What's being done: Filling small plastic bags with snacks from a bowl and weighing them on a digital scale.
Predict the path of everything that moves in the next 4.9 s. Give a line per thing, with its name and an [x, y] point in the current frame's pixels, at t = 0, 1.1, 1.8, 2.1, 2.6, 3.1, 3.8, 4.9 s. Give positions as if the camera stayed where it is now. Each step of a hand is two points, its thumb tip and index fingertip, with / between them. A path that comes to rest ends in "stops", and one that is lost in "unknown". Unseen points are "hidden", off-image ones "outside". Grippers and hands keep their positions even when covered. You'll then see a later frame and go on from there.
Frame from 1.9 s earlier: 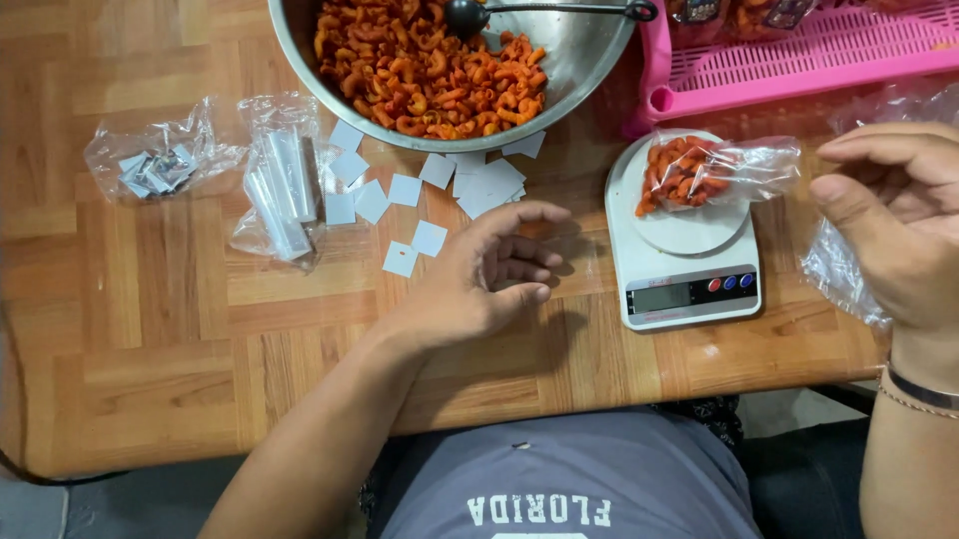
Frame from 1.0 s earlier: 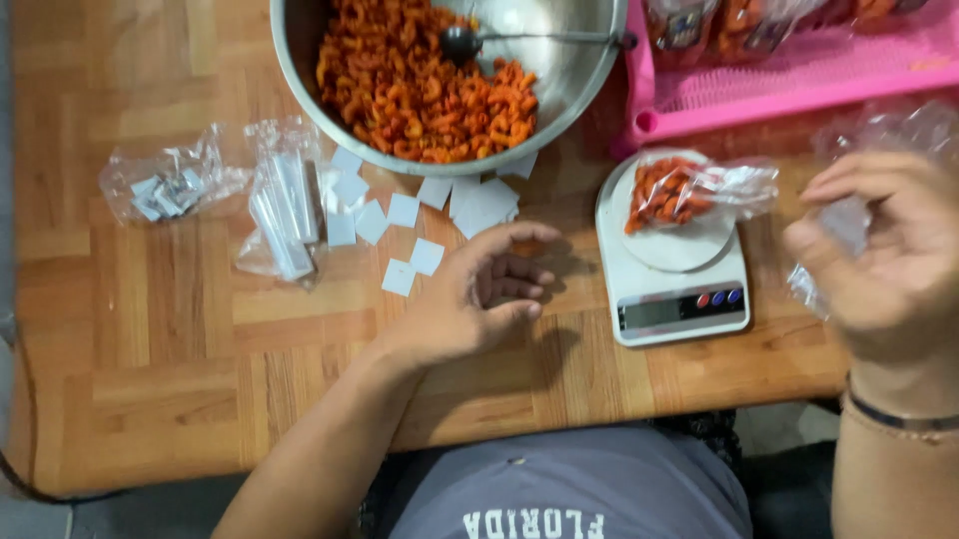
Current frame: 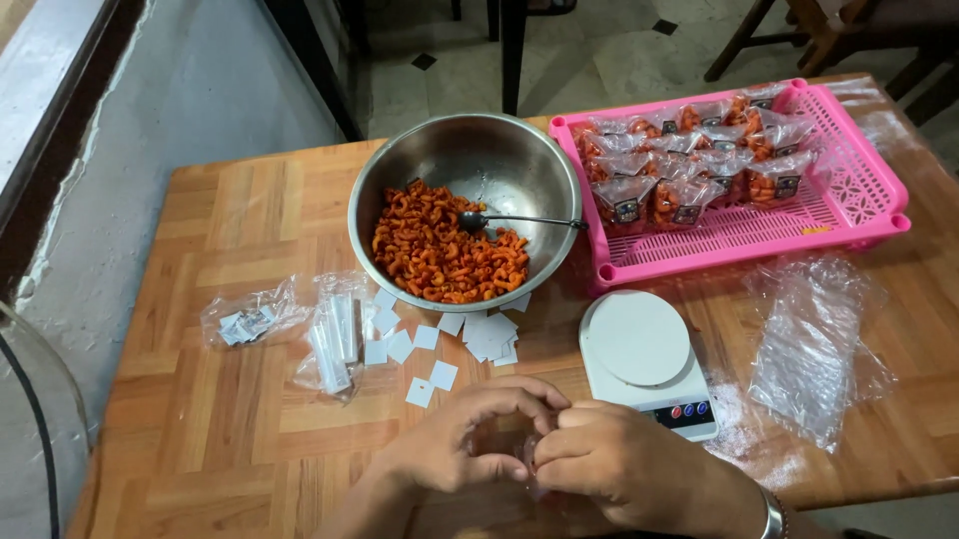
small clear bag of orange snacks: [527, 461] [555, 457] [547, 466] [548, 469] [552, 486] [537, 479] [525, 468] [538, 474]
left hand: [535, 476]/[548, 436] [539, 467]/[540, 474] [534, 463]/[547, 430] [526, 465]/[527, 467] [557, 505]/[536, 472] [511, 460]/[523, 464] [484, 444]/[502, 420] [534, 440]/[522, 452]
right hand: [535, 492]/[544, 490] [522, 500]/[529, 422] [518, 490]/[526, 440] [525, 500]/[518, 447] [538, 500]/[539, 484] [517, 495]/[549, 487] [517, 496]/[494, 440] [513, 495]/[532, 480]

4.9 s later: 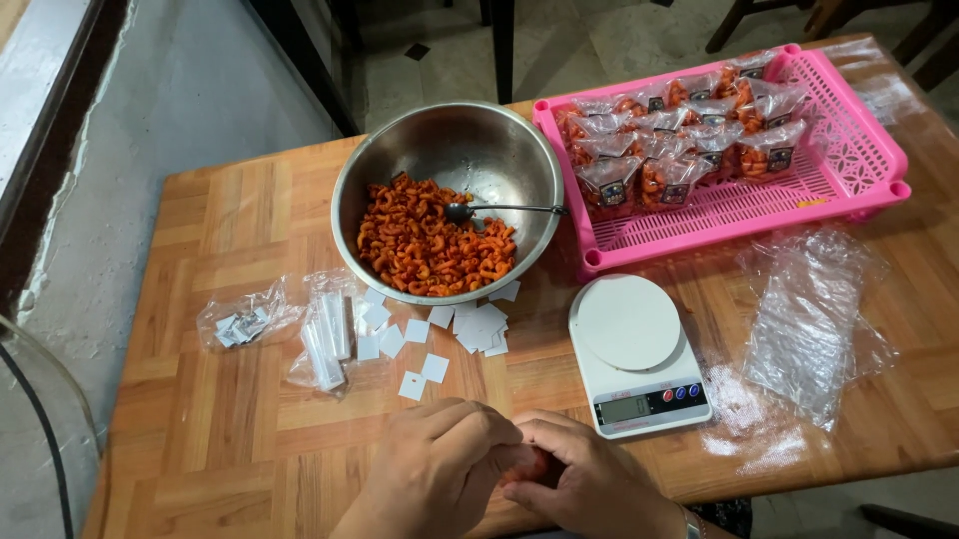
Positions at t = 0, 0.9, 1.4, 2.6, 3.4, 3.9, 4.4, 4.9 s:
small clear bag of orange snacks: [527, 466] [519, 466] [520, 466] [515, 460] [508, 484] [519, 496] [527, 515] [520, 510]
left hand: [514, 434]/[503, 446] [485, 426]/[510, 423] [491, 433]/[498, 446] [473, 449]/[476, 442] [463, 480]/[479, 504] [489, 514]/[471, 510] [507, 532]/[493, 538] [493, 506]/[472, 508]
right hand: [503, 488]/[522, 472] [505, 492]/[502, 451] [504, 483]/[514, 470] [500, 498]/[494, 446] [524, 489]/[516, 483] [543, 516]/[566, 524] outside/[582, 508] [540, 482]/[577, 498]

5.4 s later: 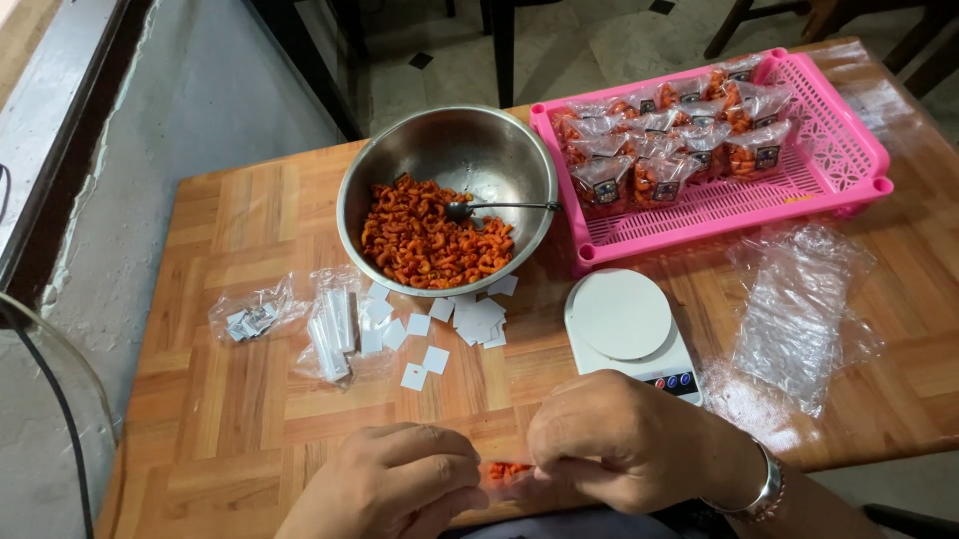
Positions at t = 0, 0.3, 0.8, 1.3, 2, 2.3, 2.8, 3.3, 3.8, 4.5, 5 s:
small clear bag of orange snacks: [508, 476] [511, 453] [496, 433] [495, 432] [492, 426] [490, 427] [487, 430] [487, 427] [484, 429] [492, 434] [494, 432]
left hand: [484, 487]/[474, 478] [473, 482]/[476, 481] [467, 386]/[475, 356] [458, 360]/[461, 339] [454, 343]/[455, 331] [455, 354]/[454, 328] [460, 357]/[459, 341] [449, 349]/[448, 332] [468, 393]/[444, 371] [483, 397]/[478, 351] [462, 405]/[476, 351]
right hand: [530, 471]/[563, 477] [543, 472]/[522, 463] [515, 397]/[505, 330] [498, 384]/[494, 345] [492, 386]/[479, 379] [496, 396]/[484, 391] [500, 393]/[483, 383] [504, 397]/[480, 395] [500, 392]/[477, 389] [500, 401]/[474, 397] [507, 398]/[482, 392]

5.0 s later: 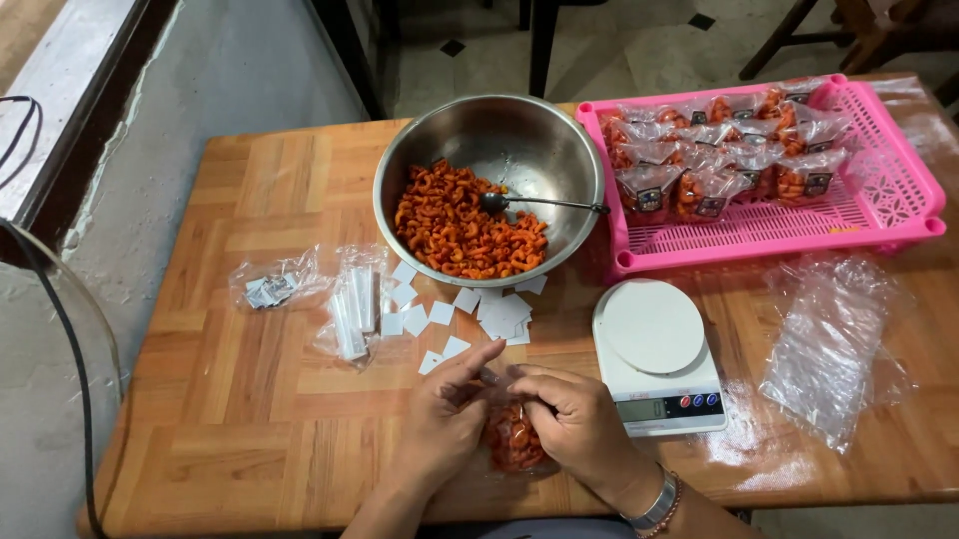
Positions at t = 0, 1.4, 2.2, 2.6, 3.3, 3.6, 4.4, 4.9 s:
white square label: [456, 349] [456, 349] [456, 349] [456, 349] [456, 349] [450, 352] [464, 365] [516, 318]
left hand: [483, 400]/[504, 347] [504, 396]/[485, 331] [496, 378]/[498, 377] [490, 378]/[492, 377] [507, 437]/[510, 425] [502, 440]/[500, 424] [505, 454]/[506, 433] [502, 447]/[503, 437]
right hand: [531, 398]/[507, 389] [523, 377]/[516, 372] [516, 398]/[516, 357] [522, 390]/[516, 385] [523, 375]/[508, 366] [459, 360]/[455, 344] [475, 369]/[472, 373] [531, 331]/[516, 337]

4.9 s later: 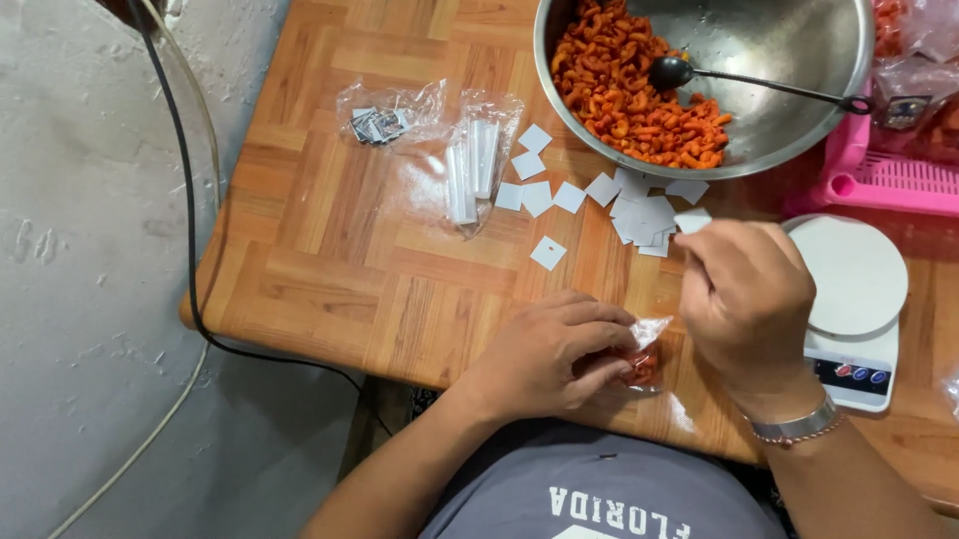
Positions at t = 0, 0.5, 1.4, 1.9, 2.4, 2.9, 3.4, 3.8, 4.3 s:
white square label with an orange speck: [547, 253] [543, 255] [574, 262] [592, 267] [605, 272] [624, 283] [655, 252] [671, 237] [689, 220]
right hand: [700, 242]/[678, 244] [550, 264]/[542, 250] [580, 277]/[583, 275] [605, 282]/[579, 251] [607, 279]/[590, 265] [634, 290]/[614, 280] [676, 270]/[671, 271] [672, 251]/[667, 262] [710, 252]/[698, 228]

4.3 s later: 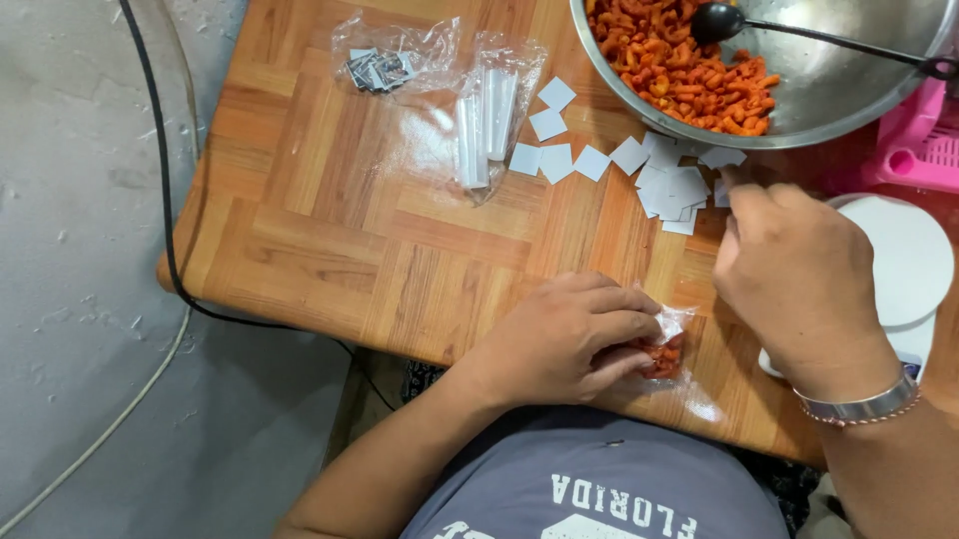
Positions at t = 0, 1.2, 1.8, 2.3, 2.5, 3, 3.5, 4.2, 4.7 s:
small clear bag of orange snacks: [664, 352] [655, 352] [657, 350] [680, 310] [681, 313] [692, 323] [683, 326] [672, 336] [670, 337]
square label with black printed front and white back: [524, 159] [585, 231] [665, 269] [662, 346] [662, 336] [679, 338] [669, 332] [658, 326] [655, 326]
left hand: [652, 356]/[654, 338] [648, 359]/[653, 337] [651, 353]/[658, 329] [671, 318]/[669, 321] [664, 326]/[682, 321] [710, 358]/[700, 324] [690, 349]/[694, 316] [668, 335]/[674, 331] [662, 336]/[667, 332]
right hand: [746, 230]/[734, 202] [590, 234]/[599, 239] [677, 282]/[673, 288] [689, 347]/[681, 354] [685, 339]/[676, 345] [706, 335]/[694, 320] [690, 335]/[696, 318] [681, 337]/[688, 324] [679, 340]/[687, 324]

